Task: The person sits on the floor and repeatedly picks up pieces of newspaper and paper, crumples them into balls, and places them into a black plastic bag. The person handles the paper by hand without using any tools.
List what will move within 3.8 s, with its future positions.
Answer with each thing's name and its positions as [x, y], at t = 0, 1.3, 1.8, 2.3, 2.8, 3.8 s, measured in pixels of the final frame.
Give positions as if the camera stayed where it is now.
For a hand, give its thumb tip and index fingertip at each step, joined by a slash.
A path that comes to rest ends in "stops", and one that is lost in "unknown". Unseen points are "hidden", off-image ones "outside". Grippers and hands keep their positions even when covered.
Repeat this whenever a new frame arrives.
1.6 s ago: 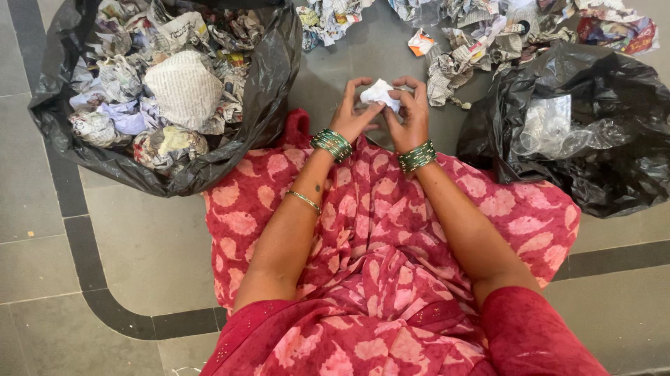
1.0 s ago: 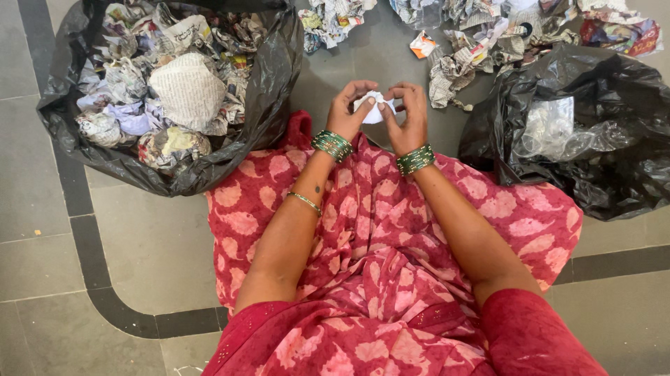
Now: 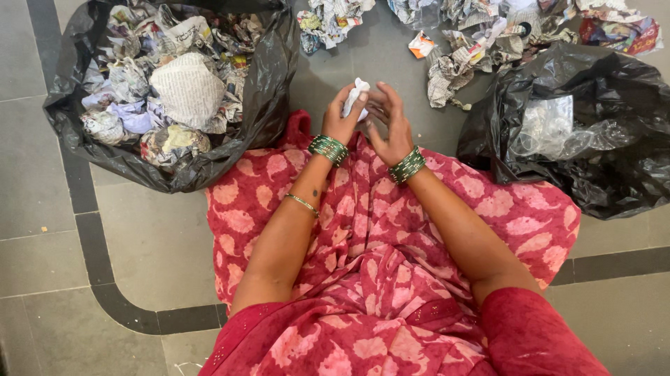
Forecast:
crumpled white paper: [357, 99] hidden hidden [199, 41] stops
newspaper piece with yellow and red patch: [447, 78] [450, 69] [447, 80] [411, 69] [366, 91] [383, 99]
left hand: [362, 97]/[359, 87] [217, 51]/[201, 34] [221, 33]/[195, 16] [333, 80]/[336, 58] [365, 107]/[360, 88] [354, 92]/[354, 87]
right hand: [370, 122]/[383, 82] [416, 104]/[423, 82] [413, 113]/[424, 92] [394, 104]/[396, 93] [370, 120]/[386, 100] [400, 101]/[411, 102]

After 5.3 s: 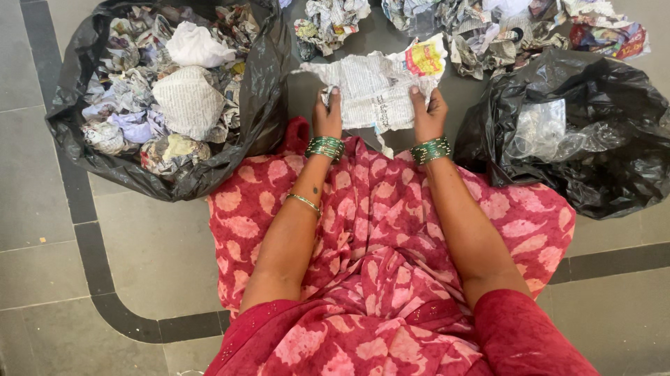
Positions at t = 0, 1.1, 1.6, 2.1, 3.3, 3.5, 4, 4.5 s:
newspaper piece with yellow and red patch: [379, 90] [366, 109] [368, 120] [381, 119] [373, 111] [364, 109] [369, 107] [255, 84]
left hand: [335, 90]/[331, 94] [358, 103]/[358, 105] [373, 104]/[353, 89] [383, 134]/[378, 100] [368, 108]/[366, 102] [356, 101]/[356, 93] [368, 100]/[371, 88] [254, 86]/[240, 56]
right hand: [414, 90]/[414, 85] [372, 123]/[374, 96] [377, 124]/[378, 109] [387, 113]/[394, 99] [383, 117]/[388, 97] [368, 127]/[370, 100] [377, 119]/[376, 108] [319, 118]/[320, 73]

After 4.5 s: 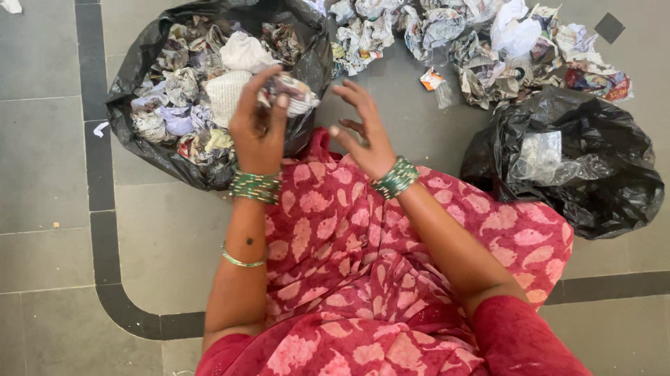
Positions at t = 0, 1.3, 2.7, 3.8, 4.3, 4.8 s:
newspaper piece with yellow and red patch: [288, 94] hidden [268, 70] stops
clear plastic wrapper: hidden hidden [408, 73] [394, 130] [385, 129] [389, 133]
small orange and white scrap: [431, 79] [431, 79] [428, 92] [420, 114] stops
left hand: [283, 97]/[275, 71] [278, 97]/[264, 57] [385, 133]/[379, 116] [397, 143]/[391, 113] [388, 128]/[378, 125] [395, 142]/[389, 127]
right hand: [334, 132]/[339, 93] [343, 105]/[347, 83] [402, 109]/[405, 87] [397, 145]/[402, 122] [395, 137]/[392, 124] [394, 144]/[391, 118]

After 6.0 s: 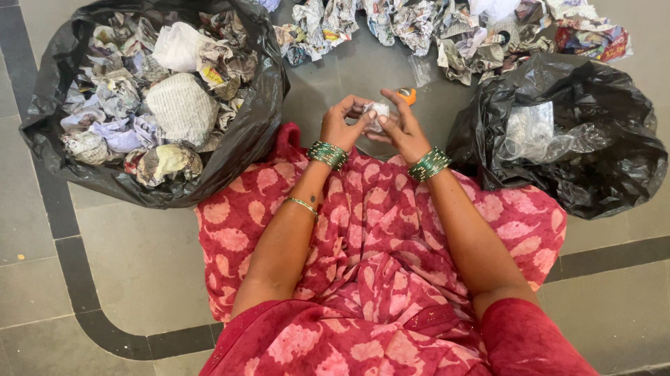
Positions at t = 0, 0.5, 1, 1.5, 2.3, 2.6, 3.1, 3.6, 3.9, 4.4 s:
clear plastic wrapper: [376, 115] [387, 112] [383, 115] [518, 115] [516, 135] [515, 143] stops
white printed newspaper piece: [415, 26] [415, 26] [415, 26] [415, 26] [415, 26] [415, 26] [415, 26] [416, 23] [397, 32] [358, 93]
left hand: [373, 113]/[370, 107] [371, 110]/[380, 106] [376, 112]/[372, 112] [457, 153]/[460, 118] [516, 144]/[510, 89] [474, 171]/[482, 119] [348, 110]/[339, 89] [359, 110]/[354, 89] [358, 107]/[352, 90] [369, 103]/[353, 72]
right hand: [382, 117]/[383, 92] [390, 113]/[388, 103] [377, 120]/[383, 99] [512, 121]/[528, 98] [519, 150]/[524, 118] [511, 150]/[529, 118] [403, 118]/[405, 83] [403, 80]/[405, 51] [398, 83]/[403, 54] [375, 136]/[373, 116]

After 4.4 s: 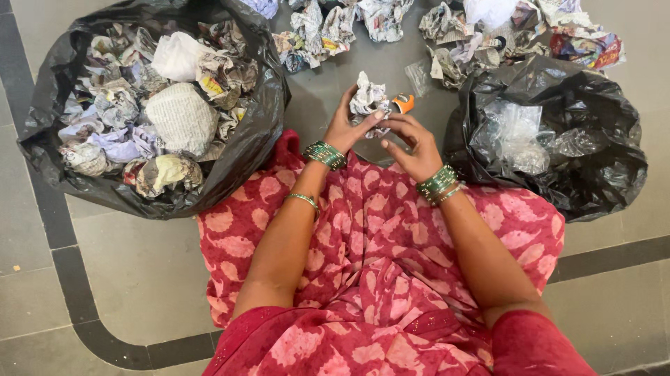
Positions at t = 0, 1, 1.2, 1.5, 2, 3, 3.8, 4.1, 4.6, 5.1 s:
white printed newspaper piece: [370, 102] [366, 115] [372, 122] [374, 120] [372, 131] [393, 122] [382, 97] [371, 92] [367, 97] [383, 105]
left hand: [379, 112]/[362, 80] [352, 100]/[349, 87] [364, 115]/[362, 93] [335, 91]/[333, 85] [358, 97]/[358, 94] [363, 113]/[364, 107] [339, 90]/[344, 104] [331, 85]/[336, 96] [334, 90]/[332, 80] [341, 102]/[345, 86]
right hand: [385, 145]/[383, 125] [379, 126]/[398, 91] [385, 119]/[390, 118] [410, 105]/[407, 107] [381, 122]/[399, 85] [442, 87]/[442, 88] [416, 97]/[410, 92] [379, 123]/[393, 96] [405, 103]/[403, 93] [416, 105]/[423, 87]

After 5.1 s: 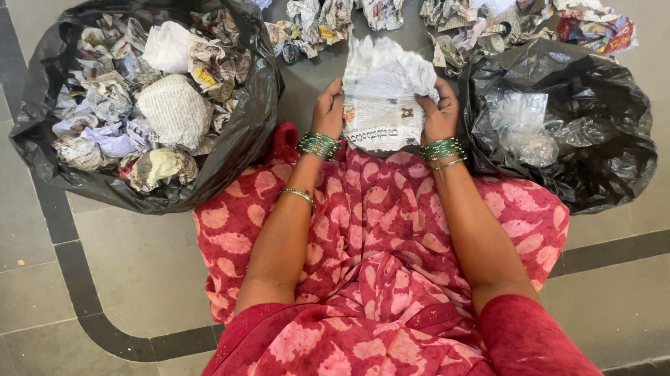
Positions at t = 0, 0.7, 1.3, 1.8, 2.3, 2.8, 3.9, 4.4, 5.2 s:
white printed newspaper piece: [384, 96] [376, 112] [377, 107] [369, 95] [377, 111] [366, 114] [385, 119] [402, 109] [311, 118]
left hand: [341, 94]/[344, 77] [360, 108]/[356, 88] [376, 115]/[370, 91] [363, 102]/[347, 72] [365, 104]/[378, 97] [362, 100]/[370, 91] [383, 113]/[391, 104] [383, 113]/[395, 100] [321, 100]/[338, 112]
right hand: [418, 95]/[425, 76] [391, 106]/[404, 93] [377, 120]/[395, 92] [389, 119]/[373, 93] [381, 116]/[399, 87] [377, 112]/[378, 101] [392, 102]/[388, 117] [393, 97]/[389, 90] [357, 131]/[349, 104]

